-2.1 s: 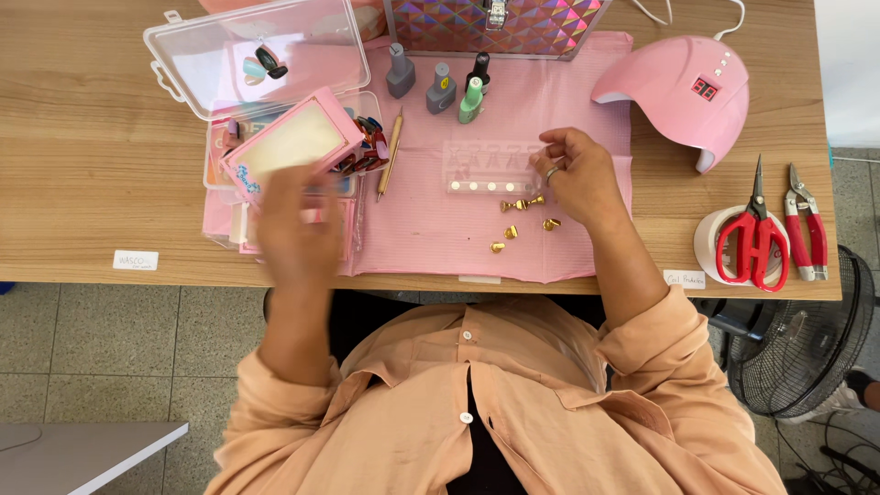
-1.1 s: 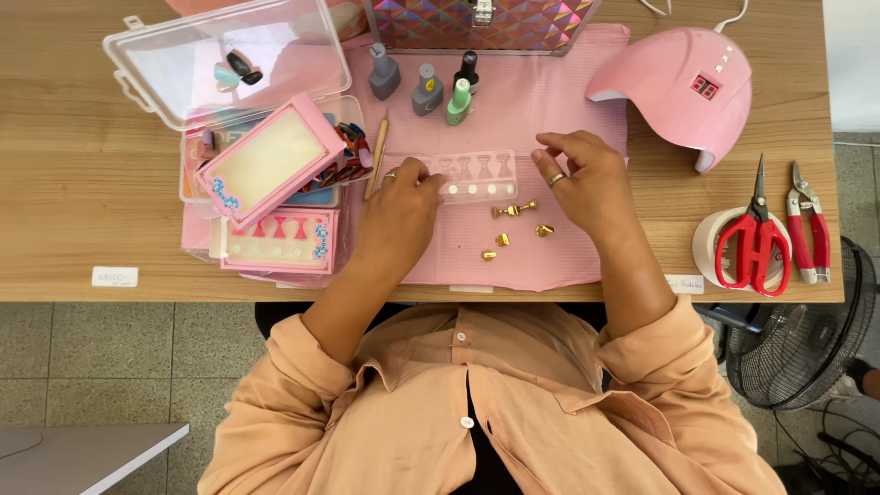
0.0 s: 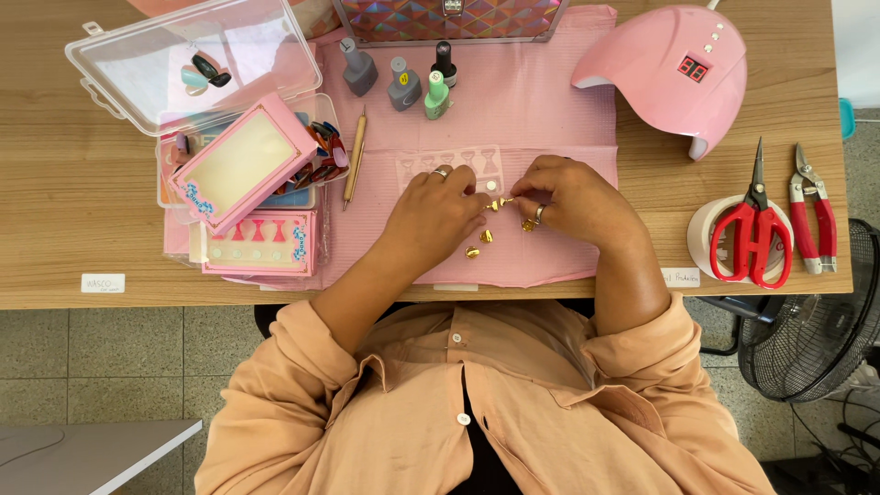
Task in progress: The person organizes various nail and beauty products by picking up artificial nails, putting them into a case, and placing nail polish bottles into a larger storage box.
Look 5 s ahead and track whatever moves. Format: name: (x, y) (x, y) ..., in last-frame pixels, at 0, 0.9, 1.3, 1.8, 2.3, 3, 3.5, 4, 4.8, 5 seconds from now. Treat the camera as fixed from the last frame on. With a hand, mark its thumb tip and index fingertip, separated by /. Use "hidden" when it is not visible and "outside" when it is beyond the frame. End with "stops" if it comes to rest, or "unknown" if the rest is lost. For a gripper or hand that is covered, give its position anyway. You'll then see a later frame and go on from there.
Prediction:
clear plastic stand tray: (448, 172) (448, 172) (448, 172) (448, 172) (448, 172) (441, 181) (443, 181) (442, 183) (497, 201) (505, 202)
gold nail stand: (492, 206) (470, 157) (527, 197) stops
gold nail stand: (507, 201) (547, 199) stops
gold nail stand: (528, 226) (528, 226) (524, 214) (489, 175) (496, 183) (505, 194) stops
gold nail stand: (487, 237) (487, 237) (487, 237) (487, 237) (487, 237) (440, 201) (411, 179) (411, 183) (466, 192) (466, 192)
gold nail stand: (472, 253) (472, 253) (473, 248) (425, 175) (425, 174) (486, 193) stops
pink window box for gold stands: (243, 162) (243, 162) (243, 162) (243, 162) (243, 162) (243, 162) (243, 162) (243, 162) (324, 175) (452, 257)
left hand: (480, 220)/(479, 204) (469, 169)/(468, 169) (496, 251)/(493, 225) (417, 165)/(422, 161) (415, 159)/(420, 155) (408, 187)/(404, 178) (407, 175)/(409, 173) (404, 189)/(404, 180) (340, 217)/(295, 148) (454, 302)/(463, 228)
right hand: (513, 205)/(514, 195) (519, 193)/(524, 185) (526, 208)/(525, 200) (498, 172)/(498, 161) (441, 167)/(443, 164) (459, 190)/(448, 170) (460, 216)/(446, 163) (463, 216)/(451, 161) (517, 244)/(514, 177) (536, 240)/(536, 183)

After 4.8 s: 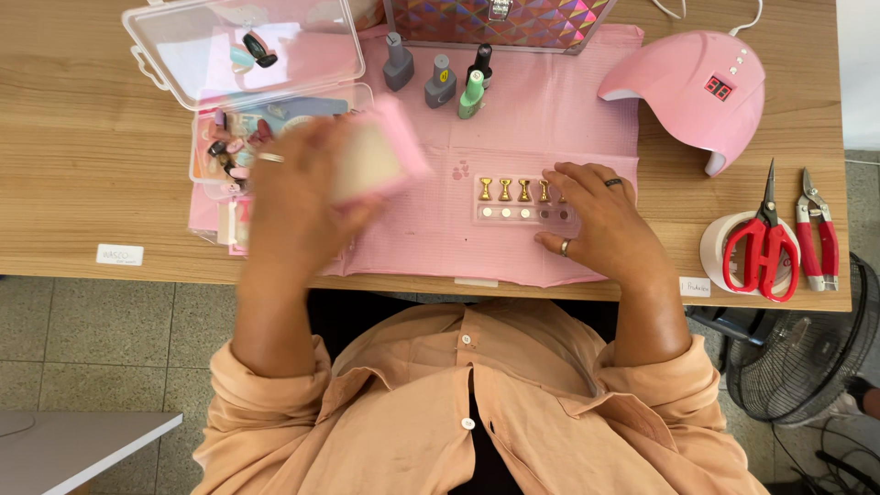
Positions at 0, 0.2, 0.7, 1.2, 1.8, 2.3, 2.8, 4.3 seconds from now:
clear plastic stand tray: (524, 199) (531, 201) (540, 201) (540, 201) (540, 201) (540, 201) (540, 201) (566, 291)
gold nail stand: (545, 191) (545, 191) (545, 191) (545, 191) (545, 191) (545, 191) (545, 191) (576, 266)
gold nail stand: (524, 190) (524, 190) (524, 190) (524, 190) (524, 190) (524, 190) (524, 190) (555, 289)
gold nail stand: (505, 190) (505, 190) (505, 190) (505, 190) (505, 190) (505, 190) (505, 190) (530, 299)
pink window box for gold stands: (364, 158) (478, 250) (504, 240) (511, 238) (523, 321) (507, 358) (496, 330) (506, 357)
left hand: (380, 199)/(349, 125) (479, 293)/(496, 221) (508, 279)/(498, 199) (490, 247)/(494, 217) (444, 234)/(462, 196) (496, 317)/(498, 298) (477, 289)/(482, 282) (503, 351)/(487, 311)
right hand: (543, 241)/(546, 176) (561, 239)/(566, 184) (530, 251)/(554, 213) (527, 243)/(547, 217) (540, 270)/(550, 251) (518, 310)/(508, 313) (531, 286)/(534, 235) (630, 290)/(581, 256)

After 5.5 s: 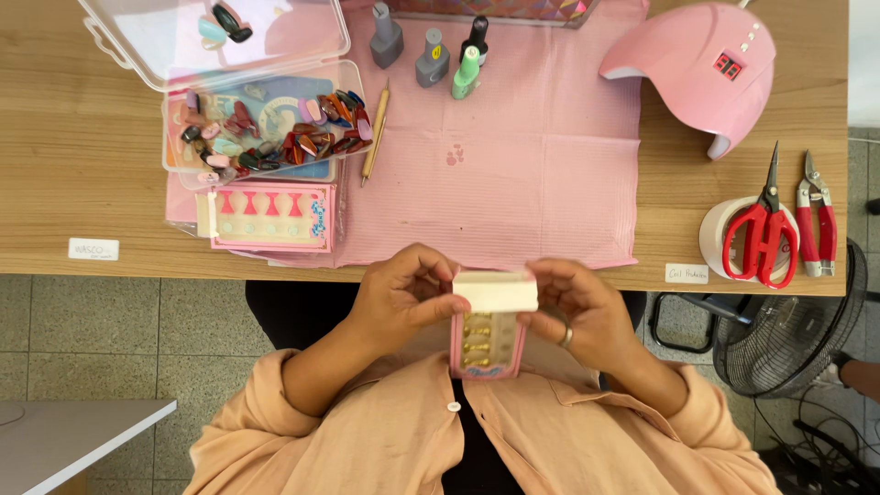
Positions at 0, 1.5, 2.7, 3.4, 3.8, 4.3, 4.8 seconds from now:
clear plastic stand tray: (488, 341) hidden (469, 162) outside outside hidden hidden
gold nail stand: (477, 318) hidden (519, 152) outside hidden hidden hidden
gold nail stand: (477, 331) hidden (491, 151) outside hidden hidden hidden
gold nail stand: (477, 362) hidden (436, 151) outside hidden hidden hidden
gold nail stand: (477, 348) hidden (463, 151) outside hidden hidden hidden
pink window box for gold stands: (490, 327) (501, 193) (462, 160) outside outside outside hidden
left hand: (466, 304)/(446, 281) (471, 188)/(475, 184) (385, 182)/(374, 154) outside outside (355, 179)/(348, 109) (315, 198)/(320, 139)
right hand: (516, 321)/(525, 259) (535, 190)/(535, 182) (530, 193)/(535, 176) outside outside (387, 178)/(381, 145) (374, 174)/(368, 172)

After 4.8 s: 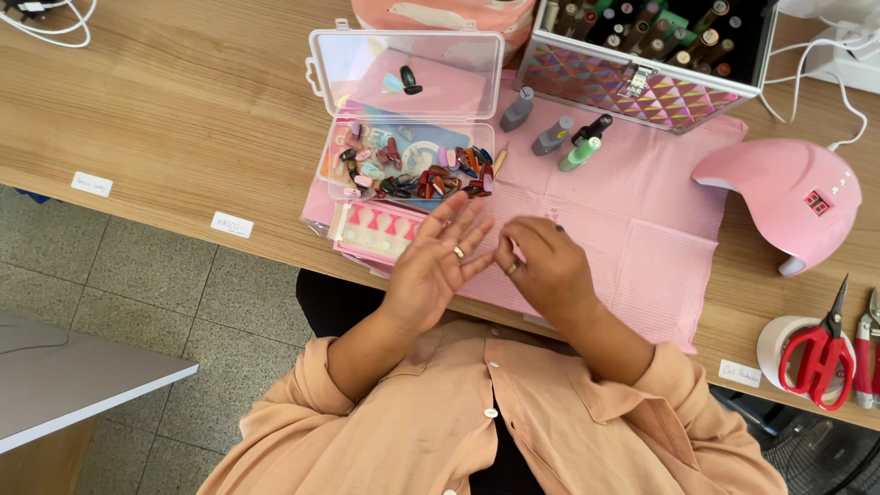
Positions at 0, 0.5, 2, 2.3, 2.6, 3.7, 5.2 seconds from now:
clear case of artificial nails: (407, 161) (407, 161) (419, 177) (422, 176) (422, 177) (422, 178) (406, 168)
left hand: (455, 242)/(463, 193) (294, 70)/(306, 56) (365, 222)/(364, 199) (366, 230)/(373, 174) (368, 228)/(374, 174) (367, 224)/(376, 178) (359, 188)/(367, 172)
right hand: (504, 233)/(501, 231) (414, 150)/(402, 143) (468, 221)/(470, 165) (469, 224)/(460, 140) (468, 221)/(462, 140) (473, 222)/(458, 140) (426, 194)/(423, 157)

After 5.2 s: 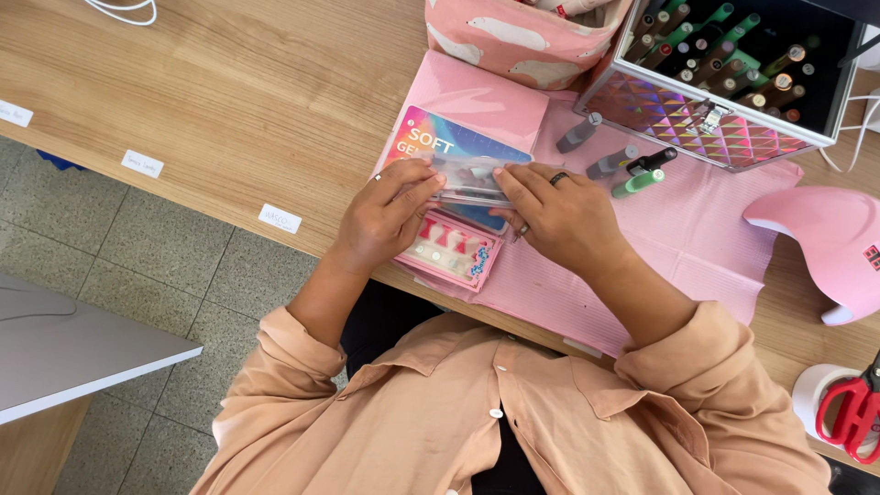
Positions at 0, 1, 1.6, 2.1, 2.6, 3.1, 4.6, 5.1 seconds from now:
pink box of pink nail stands: (451, 250) (451, 250) (451, 250) (440, 248) outside (519, 12) hidden hidden
clear case of artificial nails: (467, 179) (474, 173) (466, 155) (468, 162) (468, 162) (468, 162) outside outside
left hand: (434, 197)/(443, 182) (428, 178)/(439, 181) (400, 184)/(404, 182) (411, 274)/(419, 213) (513, 25)/outside (481, 7)/outside outside outside
right hand: (492, 207)/(495, 171) (461, 176)/(458, 166) (440, 203)/(435, 200) (467, 290)/(475, 242) (580, 38)/outside (565, 32)/(556, 7) (597, 24)/outside outside

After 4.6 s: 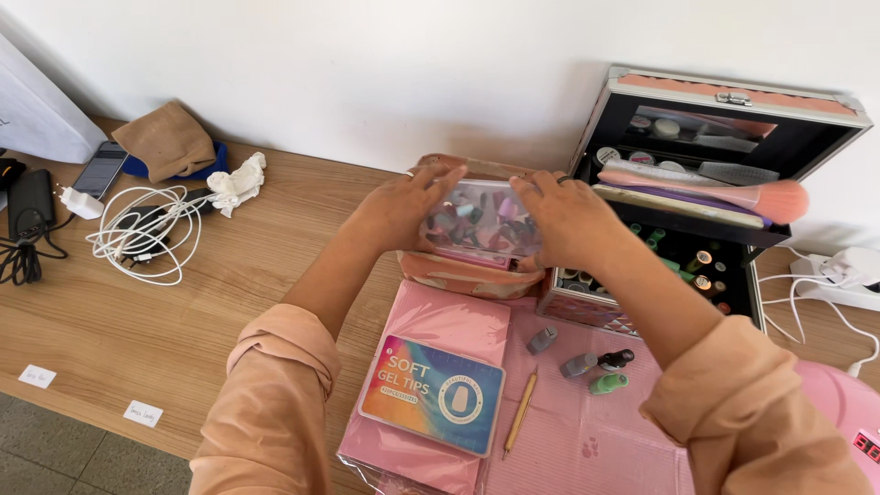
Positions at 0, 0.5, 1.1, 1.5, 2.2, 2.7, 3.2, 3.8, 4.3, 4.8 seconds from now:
clear case of artificial nails: (478, 220) (466, 234) (470, 236) (481, 236) (481, 236) (481, 236) (481, 236) (481, 236) (481, 236) hidden
soft gel tips box: (432, 395) (432, 395) (432, 395) (437, 398) (488, 195) (481, 172) (494, 178) (496, 180) (484, 194) hidden
left hand: (429, 255)/(458, 174) (400, 219)/(395, 208) (466, 278)/(463, 268) (388, 458)/(430, 367) (452, 206)/(450, 154) (441, 177)/(457, 146) (460, 176)/(470, 155) (464, 168)/(472, 151) (492, 243)/(483, 238) (517, 415)/(510, 418)
right hand: (526, 273)/(522, 191) (498, 257)/(503, 208) (510, 259)/(510, 230) (466, 443)/(478, 375) (526, 214)/(525, 159) (523, 185)/(519, 155) (537, 179)/(534, 172) (504, 159)/(495, 160) (532, 277)/(533, 280) (580, 488)/(578, 478)

